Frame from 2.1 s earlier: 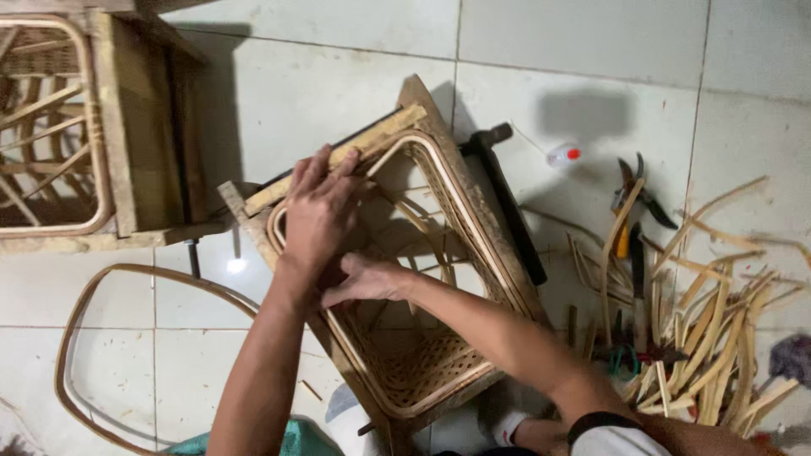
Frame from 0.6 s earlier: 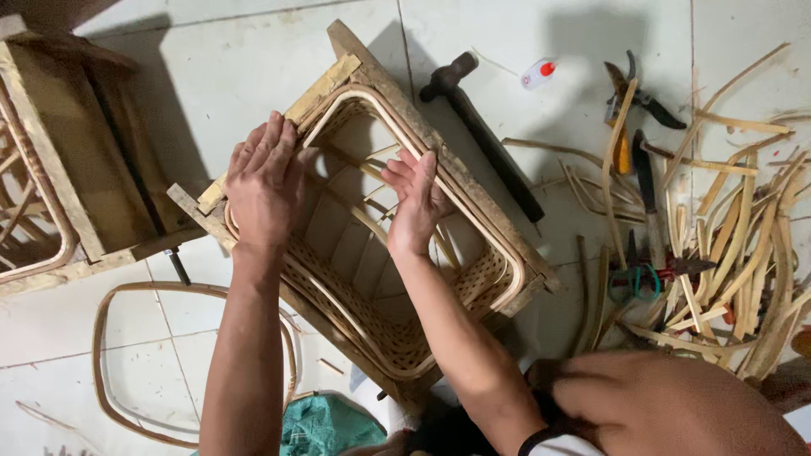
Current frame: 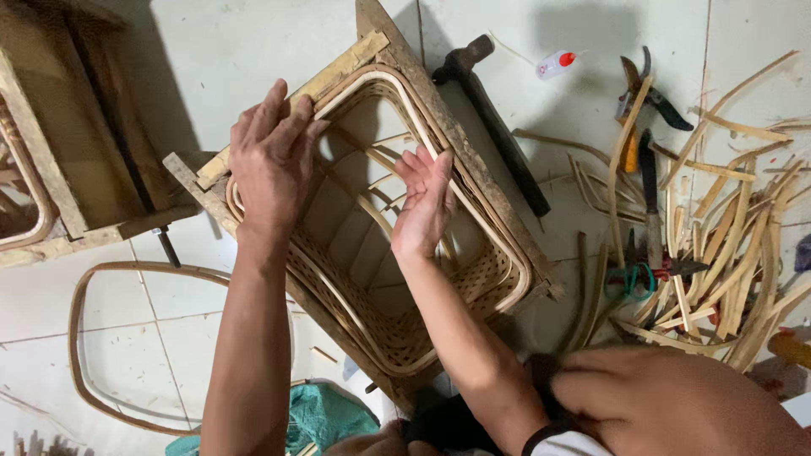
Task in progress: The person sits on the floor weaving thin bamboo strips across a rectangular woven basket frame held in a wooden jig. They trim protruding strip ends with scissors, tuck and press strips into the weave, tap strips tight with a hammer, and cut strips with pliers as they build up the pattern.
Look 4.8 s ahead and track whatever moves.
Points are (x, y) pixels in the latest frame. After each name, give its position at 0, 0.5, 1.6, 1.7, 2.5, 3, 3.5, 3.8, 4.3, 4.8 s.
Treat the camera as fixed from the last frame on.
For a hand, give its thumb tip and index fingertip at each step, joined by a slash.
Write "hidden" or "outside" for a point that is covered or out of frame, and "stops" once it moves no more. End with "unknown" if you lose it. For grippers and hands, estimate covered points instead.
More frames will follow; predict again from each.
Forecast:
thin bamboo strip: (613, 170) (613, 170) (650, 130) (692, 121) (477, 184) (445, 175) (448, 182) (442, 189) (407, 176) (407, 176)
left hand: (323, 123)/(307, 100) (314, 128)/(306, 98) (317, 119)/(312, 94) (316, 119)/(312, 95) (309, 137)/(311, 108) (319, 113)/(316, 91) (324, 123)/(338, 81) (319, 124)/(340, 86) (294, 158)/(228, 103) (268, 184)/(219, 169)
right hand: (450, 161)/(420, 149) (315, 93)/(320, 107) (647, 94)/(659, 89) (688, 69)/(700, 54) (415, 104)/(408, 69) (380, 127)/(365, 92) (374, 141)/(357, 113) (372, 146)/(355, 119) (527, 291)/(532, 236) (562, 241)/(567, 211)

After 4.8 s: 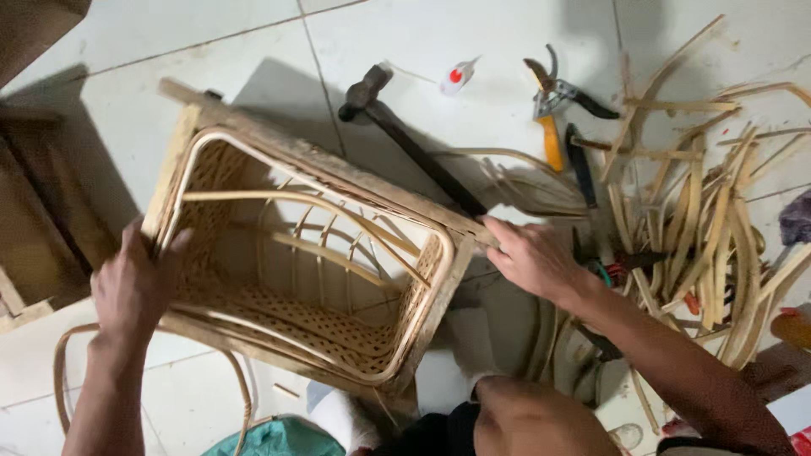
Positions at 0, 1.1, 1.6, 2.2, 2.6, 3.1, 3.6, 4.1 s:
woven basket in wooden jig: (304, 251) (335, 258) (335, 258) (330, 257) (326, 256) (328, 248) (314, 250) (311, 256)
ball-peen hammer: (412, 149) (399, 126) (281, 357) (254, 370) (277, 370) (281, 340) (226, 257) (245, 255)
left hand: (188, 235)/(144, 227) (209, 296)/(183, 317) (212, 321)/(180, 323) (209, 325)/(175, 326) (213, 319)/(174, 328) (211, 305)/(169, 302) (197, 286)/(128, 283) (186, 312)/(160, 304)
right hand: (487, 248)/(486, 219) (375, 111)/(371, 126) (268, 303)/(246, 331) (236, 310)/(227, 342) (257, 304)/(243, 334) (249, 307)/(250, 330) (186, 257)/(210, 255) (210, 252)/(226, 251)

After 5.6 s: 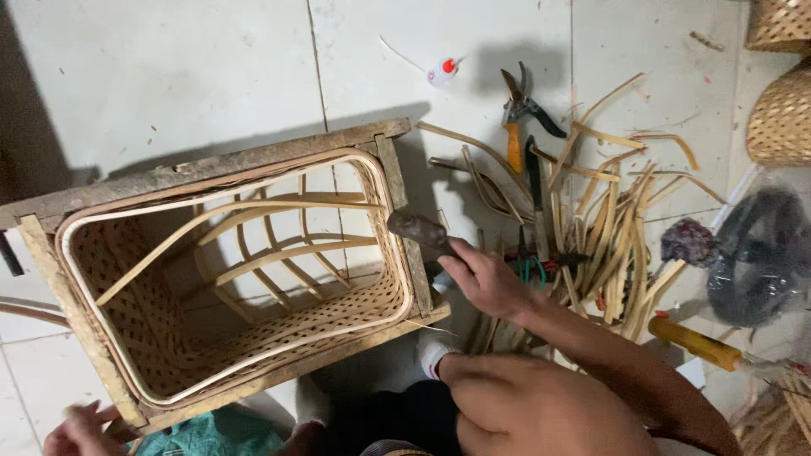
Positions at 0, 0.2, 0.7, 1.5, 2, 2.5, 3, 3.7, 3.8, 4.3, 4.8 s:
woven basket in wooden jig: (234, 272) (237, 269) (231, 269) (256, 263) (287, 259) (239, 262) (276, 258) (226, 253) stops
ball-peen hammer: (463, 253) (465, 223) (487, 259) (468, 277) stops
red-handled pliers: (547, 263) (547, 263) (547, 263) (547, 263) (547, 263) (553, 257) (566, 278) (414, 230) (390, 219) (366, 193) (379, 201)
green-handled scissors: (525, 260) (525, 260) (525, 260) (525, 260) (541, 242) (511, 186) stops
left hand: (66, 398)/(83, 401) (214, 370)/(189, 349) (276, 362)/(297, 336) (261, 327)/(258, 284) (321, 190)/(295, 152) (354, 176)/(327, 149) (353, 147)/(349, 117) (339, 137)/(305, 99) (343, 137)/(306, 89) (318, 119)/(319, 56) (342, 138)/(313, 69)
right hand: (449, 263)/(444, 254) (444, 218)/(434, 214) (474, 252)/(470, 244) (508, 275)/(520, 265) (535, 263)/(551, 247) (537, 241)/(537, 254) (575, 264)/(555, 275) (396, 252)/(399, 249) (388, 247)/(376, 245) (361, 219)/(343, 215) (379, 223)/(360, 223)

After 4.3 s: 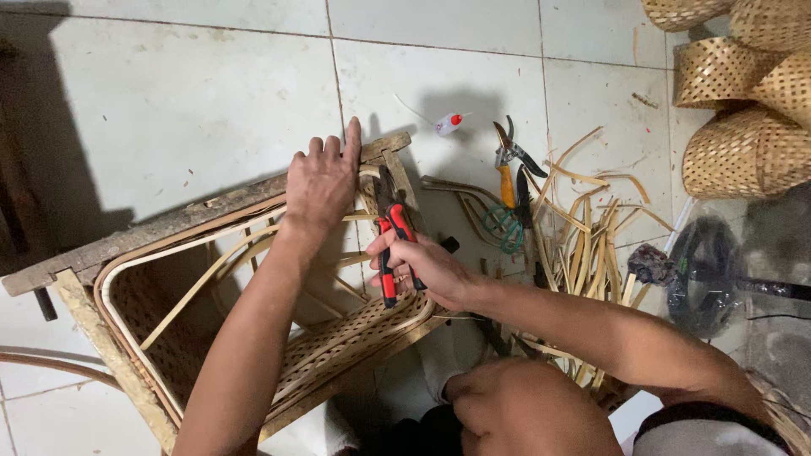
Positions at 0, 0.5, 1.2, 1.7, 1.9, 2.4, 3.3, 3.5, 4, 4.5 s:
woven basket in wooden jig: (260, 294) (258, 295) (264, 292) (272, 286) (283, 282) (276, 287) (282, 287) (265, 288) (249, 290) (295, 268)
ball-peen hammer: (479, 317) (479, 317) (479, 317) (468, 294) (461, 271) (432, 182) (479, 235) (497, 313) (496, 337) (502, 265)
red-handled pliers: (394, 232) (406, 239) (483, 226) (504, 246) stops
left hand: (344, 168)/(349, 115) (366, 184)/(343, 125) (353, 193)/(293, 178) (341, 179)/(296, 166) (353, 176)/(303, 158) (358, 176)/(303, 165) (373, 219)/(329, 152) (363, 368)/(348, 314) (318, 380)/(332, 339) (308, 367)/(288, 341)
right hand: (393, 255)/(373, 252) (410, 258)/(390, 259) (475, 255)/(480, 257) (457, 278)/(463, 261) (447, 275)/(450, 260) (420, 188)/(408, 162) (459, 240)/(451, 217) (484, 319)/(479, 291) (480, 339)/(477, 322) (495, 285)/(498, 279)

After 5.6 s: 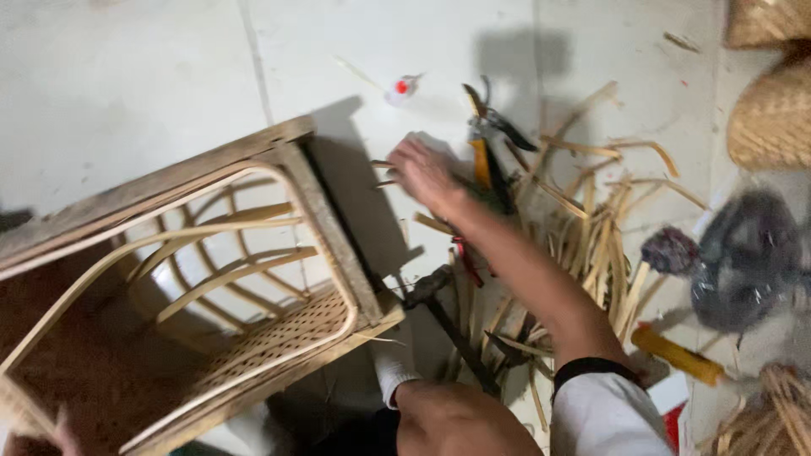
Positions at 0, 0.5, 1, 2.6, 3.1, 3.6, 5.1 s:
woven basket in wooden jig: (171, 304) (188, 287) (192, 268) hidden hidden hidden (181, 260)
thin bamboo strip: (424, 171) (325, 214) (173, 279) (164, 289) stops
thin bamboo strip: (564, 127) (564, 127) (564, 127) (564, 127) (564, 127) (544, 157) (117, 270)
left hand: (66, 385)/(42, 394) (73, 378)/(29, 379) (72, 366)/(39, 371) unknown
right hand: (395, 169)/(392, 161) (90, 227)/outside (19, 370)/outside (327, 174)/(313, 138) (441, 255)/(443, 242) (525, 197)/(513, 180) outside

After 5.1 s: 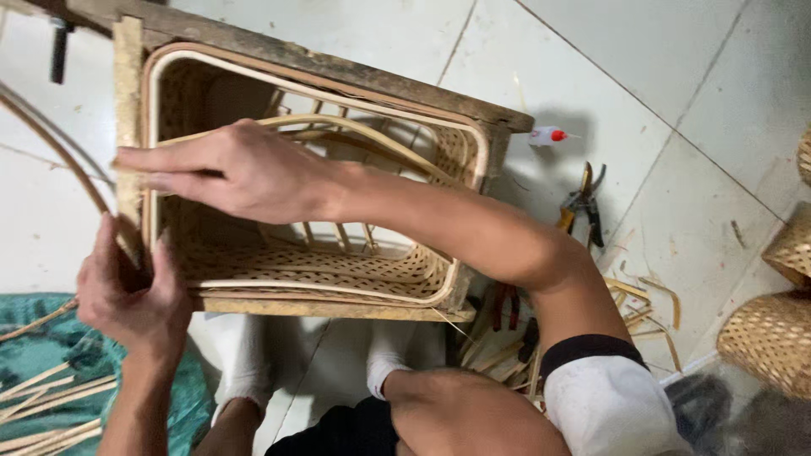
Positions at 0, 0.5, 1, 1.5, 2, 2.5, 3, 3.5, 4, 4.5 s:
woven basket in wooden jig: (304, 184) (326, 169) (335, 170) (324, 200) (310, 210) (310, 210) (310, 210) (308, 173) (299, 164) (290, 173)
red-handled pliers: (504, 304) (504, 304) (504, 304) (500, 304) (496, 303) (493, 303) (519, 320) (306, 266) (241, 267) (260, 267)
thin bamboo strip: (285, 171) (317, 200) (325, 203) (297, 204) (311, 192) stops
left hand: (161, 245)/(113, 227) (163, 223)/(135, 191) (167, 228)/(158, 197) (167, 239)/(130, 206) (122, 310)/(122, 314) (190, 276)/(192, 295) (197, 297)/(208, 322) (209, 279)/(212, 303) (223, 276)/(233, 289) (219, 285)/(231, 303)
right hand: (155, 192)/(113, 168) (197, 217)/(169, 200) (195, 217)/(177, 204) (195, 214)/(168, 189) (490, 311)/(485, 296) (485, 323)/(513, 297) (511, 331)/(515, 323) (345, 307)/(327, 275) (273, 300)/(260, 255) (297, 301)/(285, 262)

